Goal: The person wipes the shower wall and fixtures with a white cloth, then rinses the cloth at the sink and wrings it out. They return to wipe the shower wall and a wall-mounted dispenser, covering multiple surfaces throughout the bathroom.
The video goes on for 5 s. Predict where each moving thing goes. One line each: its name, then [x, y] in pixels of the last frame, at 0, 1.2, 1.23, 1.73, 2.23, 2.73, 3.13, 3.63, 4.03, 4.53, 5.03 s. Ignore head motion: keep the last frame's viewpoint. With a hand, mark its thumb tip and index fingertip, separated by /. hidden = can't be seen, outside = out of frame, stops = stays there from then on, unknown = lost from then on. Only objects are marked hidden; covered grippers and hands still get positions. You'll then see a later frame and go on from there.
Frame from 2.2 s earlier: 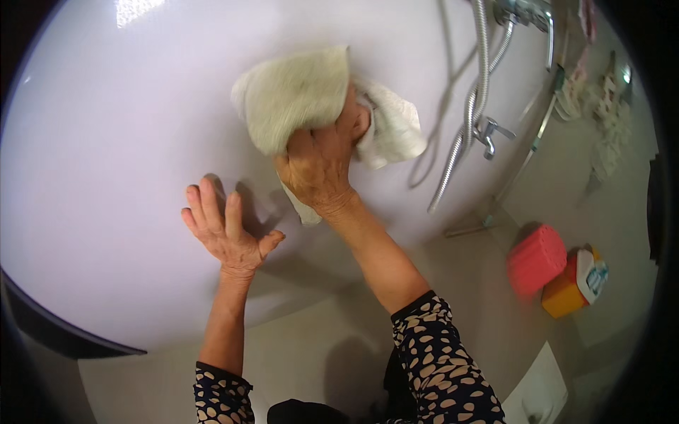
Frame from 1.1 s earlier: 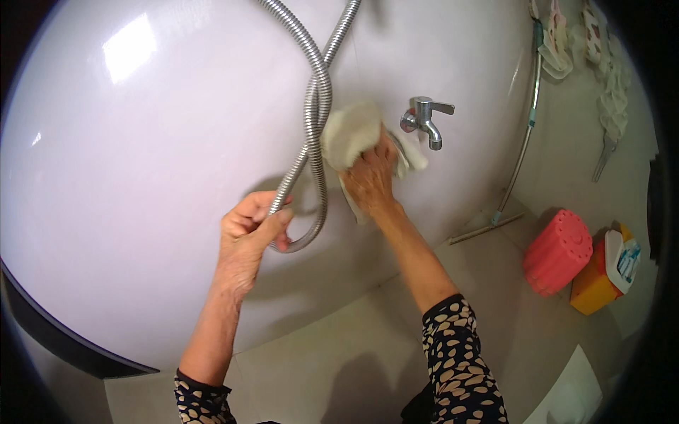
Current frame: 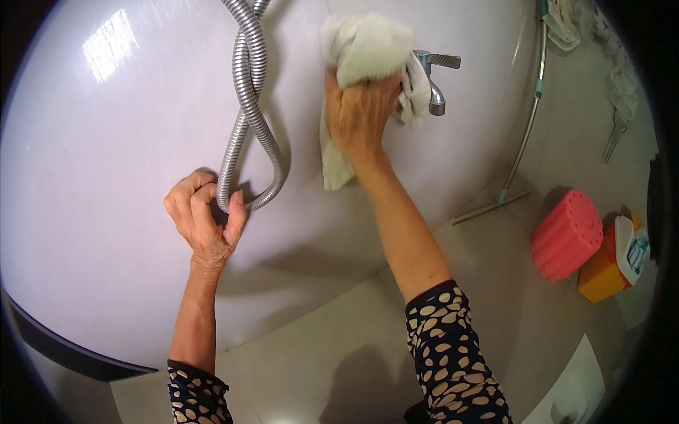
white cloth: [368, 69] [441, 137] [440, 151] [335, 195] [417, 223] [334, 193] [429, 188] [410, 257] [365, 202] [404, 227] [383, 217]
metal shower hose: [247, 98] [212, 92] [213, 94] [229, 90] [204, 103] [219, 94] [187, 113] [199, 95] [205, 58] [207, 64] [225, 37]
left hand: [235, 190]/[218, 186] [214, 191]/[201, 181] [215, 191]/[202, 181] [225, 186]/[208, 171] [213, 189]/[196, 175] [228, 185]/[210, 171] [201, 189]/[182, 173] [213, 179]/[190, 164] [231, 164]/[204, 154] [229, 164]/[199, 152] [242, 160]/[210, 150]
right hand: [327, 76]/[348, 59] [427, 131]/[433, 130] [433, 136]/[438, 138] [315, 216]/[324, 186] [429, 202]/[430, 211] [312, 216]/[319, 192] [410, 183]/[425, 179] [425, 240]/[419, 248] [328, 219]/[352, 194] [392, 218]/[400, 215] [352, 212]/[369, 205]

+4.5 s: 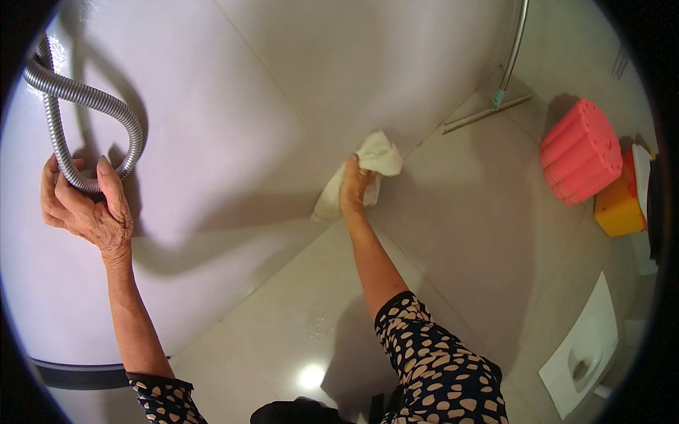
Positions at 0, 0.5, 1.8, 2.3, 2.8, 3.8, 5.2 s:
white cloth: [366, 166] [333, 160] [266, 125] [353, 7] outside outside [147, 39]
metal shower hose: [50, 83] hidden [82, 87] [80, 121] [95, 125] [92, 141] [92, 137]
left hand: [103, 154]/[74, 156] [99, 147]/[69, 151] [117, 165]/[89, 161] [116, 176]/[84, 165] [121, 180]/[89, 167] [122, 187]/[88, 173] [115, 184]/[80, 168]
right hand: [349, 159]/[360, 154] [292, 162]/[315, 149] [255, 148]/[256, 114] [327, 12]/outside outside outside [129, 71]/[144, 18]

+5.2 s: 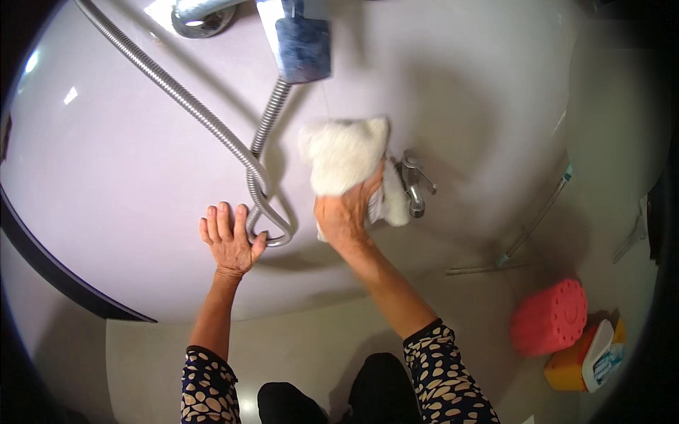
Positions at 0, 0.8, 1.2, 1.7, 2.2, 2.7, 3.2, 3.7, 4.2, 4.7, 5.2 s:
white cloth: [350, 161] [365, 233] [431, 228] [449, 238] [466, 226] [444, 186] [413, 222] [353, 226] [335, 211] [463, 147] [472, 182]
metal shower hose: [257, 182] [264, 167] [266, 173] [269, 172] [270, 172] [269, 168] [264, 159] [272, 165] [269, 168] [253, 170] [256, 171]
left hand: [266, 231]/[240, 204] [262, 228]/[242, 202] [261, 227]/[240, 201] [262, 225]/[245, 202] [262, 225]/[246, 203] [259, 227]/[245, 204] [263, 224]/[254, 212] [269, 227]/[264, 213] [272, 229]/[259, 210] [269, 230]/[283, 224] [316, 236]/[331, 211]
right hand: [326, 174]/[353, 139] [339, 246]/[344, 222] [448, 209]/[446, 204] [430, 239]/[439, 221] [441, 228]/[446, 213] [436, 206]/[439, 196] [400, 209]/[398, 199] [362, 222]/[361, 195] [319, 220]/[322, 200] [440, 167]/[438, 149] [450, 177]/[457, 158]

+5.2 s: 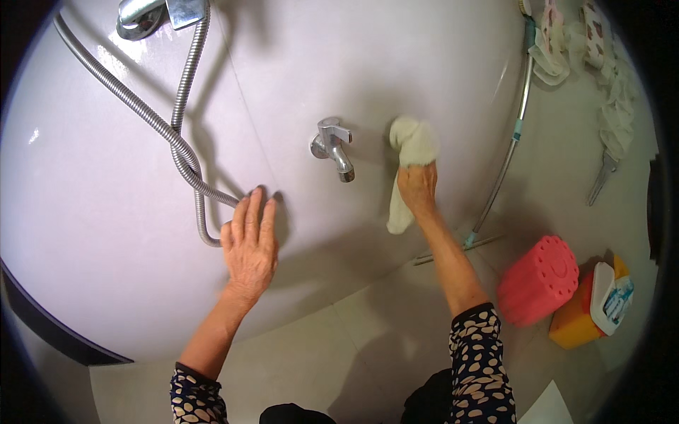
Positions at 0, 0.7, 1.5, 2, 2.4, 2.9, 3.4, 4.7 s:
white cloth: [412, 154] [339, 220] [229, 242] [216, 253] [177, 252] [168, 221] [129, 218] [105, 229]
metal shower hose: [186, 157] [269, 145] stops
left hand: [258, 233]/[267, 200] [306, 247]/[285, 215] [230, 269]/[212, 262] [203, 262]/[194, 264] [197, 237]/[166, 226] [197, 200]/[169, 184] [141, 191]/[113, 187] [119, 197]/[87, 202]
right hand: [389, 154]/[391, 133] [319, 237]/[322, 209] [230, 266]/[212, 246] [243, 258]/[217, 240] [239, 231]/[227, 208] [233, 237]/[232, 212] [236, 237]/[235, 214] [219, 241]/[219, 217]

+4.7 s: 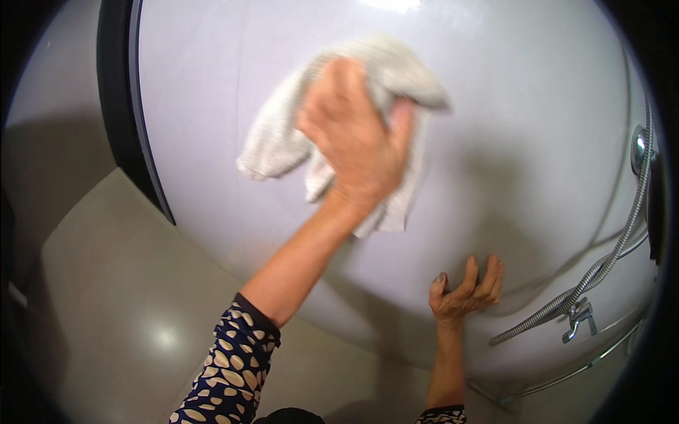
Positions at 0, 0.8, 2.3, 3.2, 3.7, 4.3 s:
white cloth: [345, 122] [233, 166] [235, 218] [239, 206] [318, 239] [233, 243]
left hand: [405, 111]/[361, 63] [228, 135]/[202, 134] [247, 209]/[219, 200] [245, 199]/[217, 187] [339, 239]/[344, 227] [232, 222]/[211, 225]
right hand: [450, 274]/[474, 257] [455, 274]/[480, 255] [466, 273]/[493, 252] stops

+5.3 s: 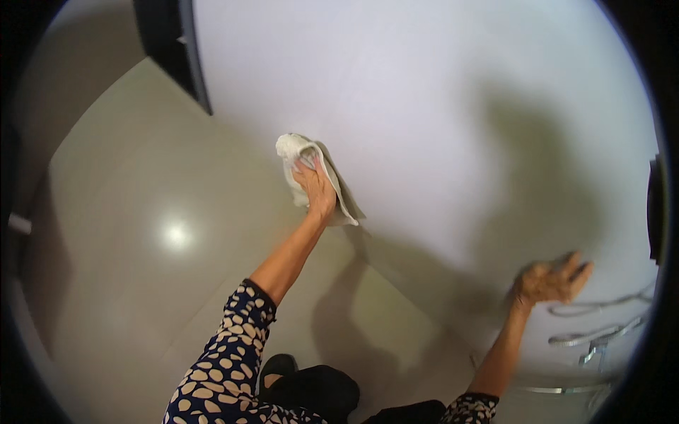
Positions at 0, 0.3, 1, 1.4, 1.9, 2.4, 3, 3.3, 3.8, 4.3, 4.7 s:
white cloth: [313, 175] [391, 181] [504, 239] [574, 212] [512, 294] [522, 332] [457, 235] [531, 299] [528, 320] [508, 329] [440, 298]
left hand: [319, 158]/[293, 154] [425, 211]/[427, 178] [491, 244]/[525, 276] [554, 244]/[605, 256] [513, 312]/[530, 308] [484, 273]/[490, 256] [451, 217]/[440, 183] [438, 224]/[438, 195] [426, 214]/[431, 186] [423, 213]/[426, 184] [436, 230]/[445, 195]
right hand: [553, 261]/[580, 252] [548, 257]/[574, 245] [469, 329]/[478, 315] [468, 338]/[475, 328] [496, 336]/[519, 327] [524, 324]/[552, 334] [413, 235]/[443, 216] [508, 280]/[539, 280] [531, 302]/[552, 311] [511, 318]/[530, 326] [454, 308]/[450, 314]

